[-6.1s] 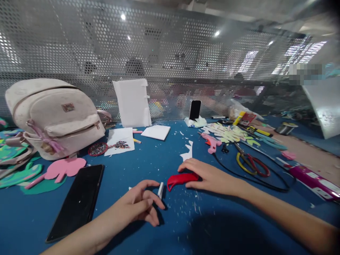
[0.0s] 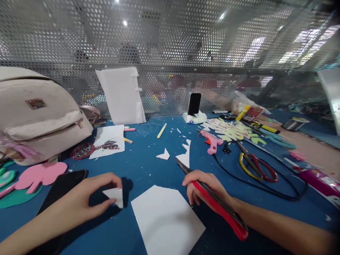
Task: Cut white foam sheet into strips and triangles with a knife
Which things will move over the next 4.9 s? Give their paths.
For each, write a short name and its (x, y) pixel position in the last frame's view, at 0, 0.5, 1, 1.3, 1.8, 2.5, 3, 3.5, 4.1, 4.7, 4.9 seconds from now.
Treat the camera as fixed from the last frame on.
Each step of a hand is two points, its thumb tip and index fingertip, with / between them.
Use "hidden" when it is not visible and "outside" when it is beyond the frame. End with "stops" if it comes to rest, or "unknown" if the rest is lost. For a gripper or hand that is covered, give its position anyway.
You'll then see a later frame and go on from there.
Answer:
red utility knife: (215, 202) (212, 201) (212, 188) (210, 195) (199, 205) (196, 206) (196, 196) (198, 207) (197, 195) (226, 177) (221, 189)
white foam sheet with clipped corners: (167, 220) (167, 220) (167, 220) (167, 220) (165, 229) (170, 227) (170, 227) (174, 231) (170, 224) (164, 201) (171, 209)
white foam triangle: (115, 196) (116, 190) (110, 203) (109, 196) stops
left hand: (113, 195)/(121, 189) (114, 193)/(117, 185) (114, 188)/(110, 196) (116, 191)/(122, 187) (137, 233)/(143, 227) (129, 226)/(142, 227) (137, 229)/(143, 231) (137, 232)/(147, 228) (146, 234)/(145, 222) (144, 227)/(152, 219) (157, 249)/(164, 236)
right hand: (192, 190)/(184, 187) (192, 191)/(183, 187) (189, 175)/(187, 179) (184, 182)/(185, 182) (181, 194)/(179, 193) (183, 196)/(174, 192) (182, 188)/(178, 183) (182, 193)/(175, 192) (183, 187)/(179, 182) (213, 176)/(195, 170) (201, 190)/(192, 182)

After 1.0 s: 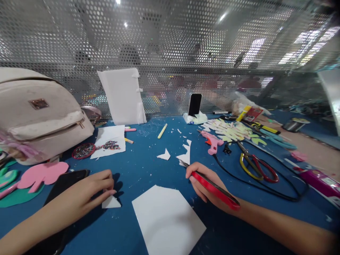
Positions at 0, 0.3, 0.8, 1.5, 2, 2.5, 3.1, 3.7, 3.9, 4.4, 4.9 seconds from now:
red utility knife: (212, 188) (211, 195) (200, 205) (197, 206) (197, 196) (198, 206) (198, 195) (227, 177) (222, 189) (213, 209) (193, 209)
white foam sheet with clipped corners: (167, 220) (167, 220) (166, 229) (171, 227) (171, 226) (175, 230) (171, 223) (165, 201) (172, 208) (170, 208) (168, 204)
white foam triangle: (112, 203) (111, 196) stops
left hand: (116, 188)/(111, 196) (117, 190)/(123, 187) (138, 232)/(144, 226) (130, 225)/(143, 227) (139, 228)/(144, 230) (138, 231)/(149, 227) (147, 234)/(146, 221) (145, 226)/(153, 219) (158, 248)/(165, 236) (164, 241)/(170, 231) outside/(159, 219)
right hand: (189, 175)/(188, 179) (185, 182)/(186, 182) (182, 194)/(180, 193) (183, 195)/(175, 192) (183, 188)/(179, 183) (182, 193)/(176, 192) (184, 187)/(180, 182) (213, 176)/(196, 170) (201, 190)/(193, 182) (197, 225)/(179, 199) (178, 211)/(175, 206)

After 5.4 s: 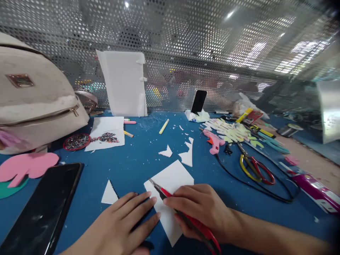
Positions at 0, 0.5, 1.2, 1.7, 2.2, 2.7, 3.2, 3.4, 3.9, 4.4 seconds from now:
red utility knife: (189, 218) (182, 216) (190, 210) (188, 216) (183, 223) (186, 222) (190, 215) (189, 217) (190, 219) (194, 225)
left hand: outside/(161, 214) (150, 254)/(160, 215) (148, 250)/(161, 215) (149, 249)/(161, 214) (148, 249)/(160, 215) (149, 248)/(160, 215) (149, 245)/(160, 216) (148, 245)/(160, 216) (150, 244)/(159, 214) (150, 241)/(159, 215)
right hand: (177, 213)/(165, 204) (171, 208)/(160, 199) (165, 196)/(161, 192) (165, 199)/(163, 199) (163, 203)/(162, 207) (164, 203)/(166, 206) (162, 200)/(163, 199) (163, 200)/(166, 202) (162, 204)/(169, 202) (164, 210)/(171, 208)

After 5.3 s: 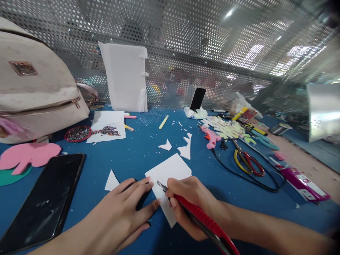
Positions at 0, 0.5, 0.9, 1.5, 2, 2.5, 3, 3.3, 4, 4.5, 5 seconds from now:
red utility knife: (200, 218) (204, 226) (206, 230) (209, 238) (207, 240) (206, 245) (206, 230) (206, 224) (205, 208) (214, 206) (220, 205)
white foam sheet with clipped corners: (169, 186) (169, 186) (170, 186) (171, 187) (171, 187) (172, 187) (172, 187) (172, 187) (177, 193) (177, 196) (185, 196)
left hand: (150, 216)/(159, 202) (150, 220)/(159, 202) (152, 220)/(161, 202) (150, 220)/(161, 202) (151, 217)/(161, 201) (150, 218)/(161, 203) (148, 216)/(161, 202) (149, 216)/(161, 203) (153, 198)/(163, 166) (152, 187)/(160, 187) (156, 184)/(166, 192)
right hand: (171, 207)/(177, 205) (175, 218)/(181, 216) (176, 220)/(180, 219) (184, 229)/(186, 230) (188, 236)/(190, 237) (197, 245)/outside unknown

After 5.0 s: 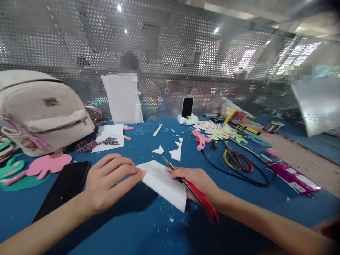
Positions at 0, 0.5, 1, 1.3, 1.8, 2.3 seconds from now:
red utility knife: (196, 193) (203, 200) (199, 189) (199, 189) (204, 190) (202, 150)
white foam sheet with clipped corners: (164, 184) (167, 194) (167, 176) (165, 178) (163, 173) (157, 173)
left hand: (138, 173)/(144, 177) (131, 197)/(141, 195) (144, 168)/(154, 166) (149, 170)/(158, 169) (148, 164)/(163, 167) (150, 142)/(159, 140)
right hand: (177, 189)/(170, 180) (181, 188)/(172, 184) (177, 180)/(170, 171) (169, 177)/(165, 171) (168, 177)/(165, 177) (163, 153)/(156, 147)

